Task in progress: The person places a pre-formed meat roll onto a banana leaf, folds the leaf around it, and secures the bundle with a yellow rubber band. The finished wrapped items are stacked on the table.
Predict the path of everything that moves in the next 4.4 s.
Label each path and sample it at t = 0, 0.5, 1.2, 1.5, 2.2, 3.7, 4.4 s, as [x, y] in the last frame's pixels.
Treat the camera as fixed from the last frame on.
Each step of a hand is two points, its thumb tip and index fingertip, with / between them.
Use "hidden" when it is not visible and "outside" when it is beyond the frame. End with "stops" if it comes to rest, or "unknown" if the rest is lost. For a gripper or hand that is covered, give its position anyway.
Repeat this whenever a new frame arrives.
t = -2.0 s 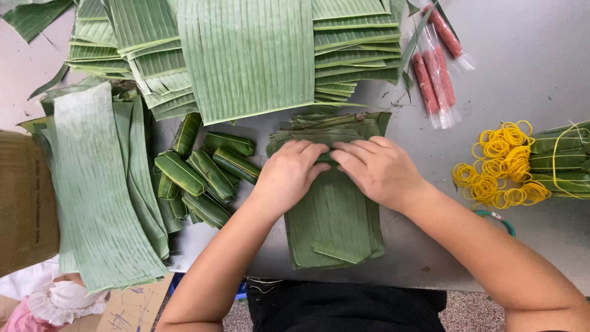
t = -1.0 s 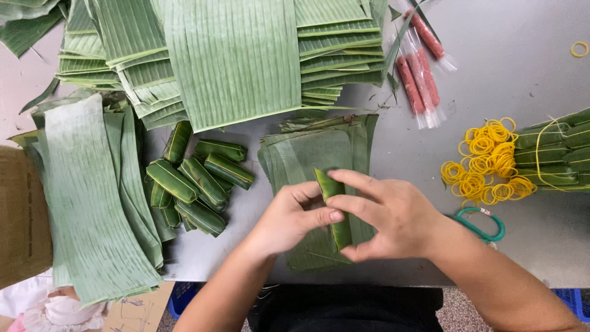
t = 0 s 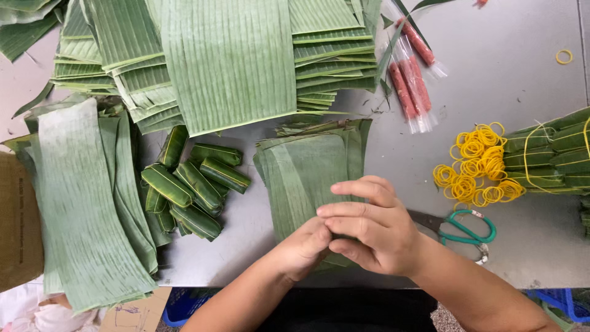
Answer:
banana leaf bundle: [345, 225] [356, 235] [358, 232] [343, 221] [322, 205] [234, 223] [182, 188]
large banana leaf sheet: [229, 63] [229, 63] [229, 63] [229, 63] [229, 63] [229, 63] [255, 144]
yellow rubber band: hidden hidden [457, 149] [422, 167] [315, 220] hidden hidden
left hand: [325, 233]/[366, 217] [347, 256]/[359, 198] [356, 268]/[350, 194] [342, 262]/[342, 183] [317, 247]/[319, 173] [248, 252]/[223, 185] [243, 172]/[249, 160]
right hand: [328, 244]/[330, 225] [367, 208]/[354, 201] [450, 153]/[457, 152] [371, 212]/[371, 209] [332, 242]/[337, 241] [295, 162]/[281, 165] [336, 223]/[325, 209]

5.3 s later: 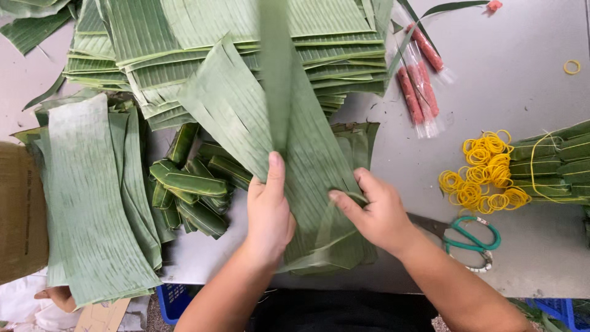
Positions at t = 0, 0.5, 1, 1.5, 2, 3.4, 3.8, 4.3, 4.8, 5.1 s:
large banana leaf sheet: [281, 152] [188, 173] [57, 295] [318, 251] [264, 212] [326, 192] [324, 186] [326, 179] [324, 173] [315, 166]
plastic-wrapped pink meat roll: [426, 49] [426, 49] [426, 49] [426, 49] [424, 39] [330, 214] [327, 211] hidden hidden hidden
left hand: [269, 158]/[290, 144] [109, 175]/[127, 149] [32, 272]/[39, 251] [279, 188]/[315, 193] [279, 225]/[280, 199] [301, 213]/[300, 213] [317, 225]/[313, 214] [319, 219]/[318, 204] [321, 208]/[319, 196] [311, 173]/[308, 166]
right hand: [336, 197]/[356, 195] [490, 136]/[472, 164] [272, 326]/[251, 272] [317, 248]/[300, 229] [430, 50]/[429, 43] [354, 213]/[356, 226] [343, 220]/[346, 210] [339, 221]/[335, 202] [340, 200]/[330, 182] [337, 189]/[320, 170]

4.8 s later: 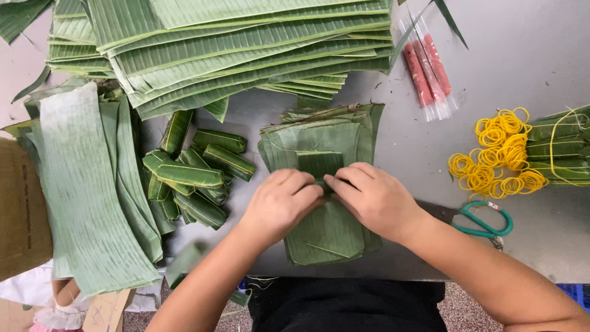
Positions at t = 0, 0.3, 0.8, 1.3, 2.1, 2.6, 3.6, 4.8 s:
large banana leaf sheet: [321, 169] [311, 162] [314, 197] hidden hidden hidden hidden hidden
rolled banana leaf wrap: [323, 226] [323, 226] [327, 183] [315, 192] [313, 164] [307, 152] [337, 220] [336, 212]
left hand: [318, 205]/[317, 193] [307, 168]/[304, 161] [315, 239]/[328, 221] [316, 186]/[310, 177] [311, 176]/[302, 163] [304, 163]/[299, 141] [336, 253]/[329, 169] [340, 255]/[330, 180]
right hand: [339, 196]/[328, 177] [336, 185]/[317, 165] [340, 223]/[329, 198] [336, 209]/[331, 186] [325, 175]/[321, 154] [322, 161]/[317, 133] [347, 251]/[337, 189] [354, 222]/[350, 186]

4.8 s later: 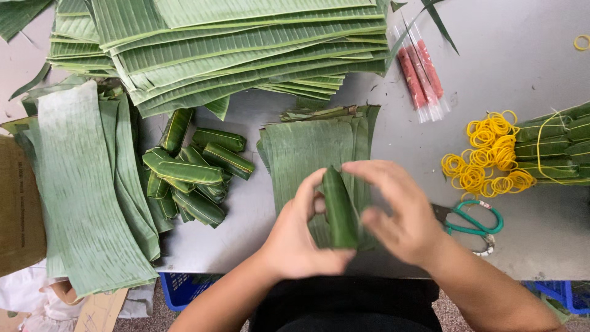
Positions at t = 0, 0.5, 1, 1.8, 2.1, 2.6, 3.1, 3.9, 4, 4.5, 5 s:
rolled banana leaf wrap: [338, 208] [375, 241] [369, 227] [323, 211] [312, 213] [324, 238] [320, 222] [134, 201] stops
yellow rubber band: hidden hidden [459, 167] [339, 235] [312, 215] [349, 196] [327, 217] [156, 196] stops
wide banana leaf sheet: [263, 10] [263, 10] [263, 10] [263, 10] [263, 10] [263, 10] [263, 10] [248, 6] [247, 5] [243, 82] [254, 83]
left hand: [341, 253]/[330, 179] [350, 264]/[365, 205] [359, 262]/[351, 190] [328, 243]/[316, 176] [322, 250]/[327, 175] [341, 241]/[308, 231] [346, 252]/[313, 173] [174, 224]/[138, 192] [164, 227]/[137, 194] [145, 153]/[202, 122] [193, 147]/[188, 140]
right hand: [355, 220]/[350, 185] [372, 216]/[360, 211] [457, 175]/[465, 168] [359, 233]/[352, 231] [338, 253]/[336, 247] [361, 207]/[338, 172] [345, 236]/[326, 197] unknown

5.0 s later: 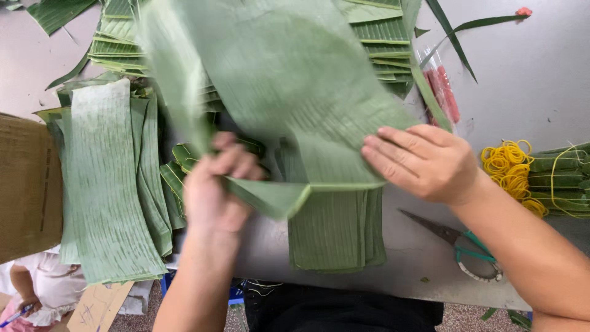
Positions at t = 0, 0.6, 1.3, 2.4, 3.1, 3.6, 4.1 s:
wide banana leaf sheet: [290, 92] [483, 51] [283, 118] [416, 87] [260, 129] [190, 182] [63, 164]
thin banana leaf strip: hidden hidden hidden hidden [381, 168] [463, 251] [323, 205]
left hand: [226, 145]/[223, 138] [67, 171]/[73, 156] [264, 156]/[267, 139] [120, 191]/[144, 181] [238, 149]/[222, 130] [156, 177]/[136, 150] [33, 163]/[36, 169]
right hand: [386, 154]/[368, 145] [553, 67]/[538, 46] [360, 234]/[362, 214] [423, 154]/[401, 153] [360, 206]/[360, 211] [358, 266]/[371, 268] [303, 263]/[300, 259]

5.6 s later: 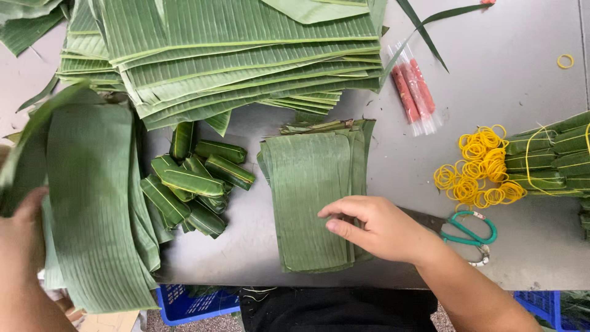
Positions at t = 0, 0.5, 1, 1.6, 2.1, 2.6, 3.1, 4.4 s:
long narrow banana leaf piece: [28, 148] [289, 140] [366, 191] [337, 257] [297, 222] [289, 230] [327, 187] [322, 181]
plastic-wrapped pink meat roll: [406, 93] [406, 93] [406, 93] [406, 93] [407, 85] [417, 120] [319, 217] hidden
left hand: [44, 193]/[32, 194] [293, 191]/[291, 180] [340, 215]/[348, 209] [346, 242]/[350, 240] [277, 198]/[280, 178] [290, 247]/[295, 227] [321, 223]/[321, 203] [316, 221]/[314, 204]
right hand: [331, 227]/[323, 215] [340, 199]/[333, 177] [372, 167]/[361, 158] [333, 233]/[348, 218] [399, 109]/[412, 91] [423, 132]/[418, 130] [353, 224]/[335, 217] [335, 219]/[332, 202]

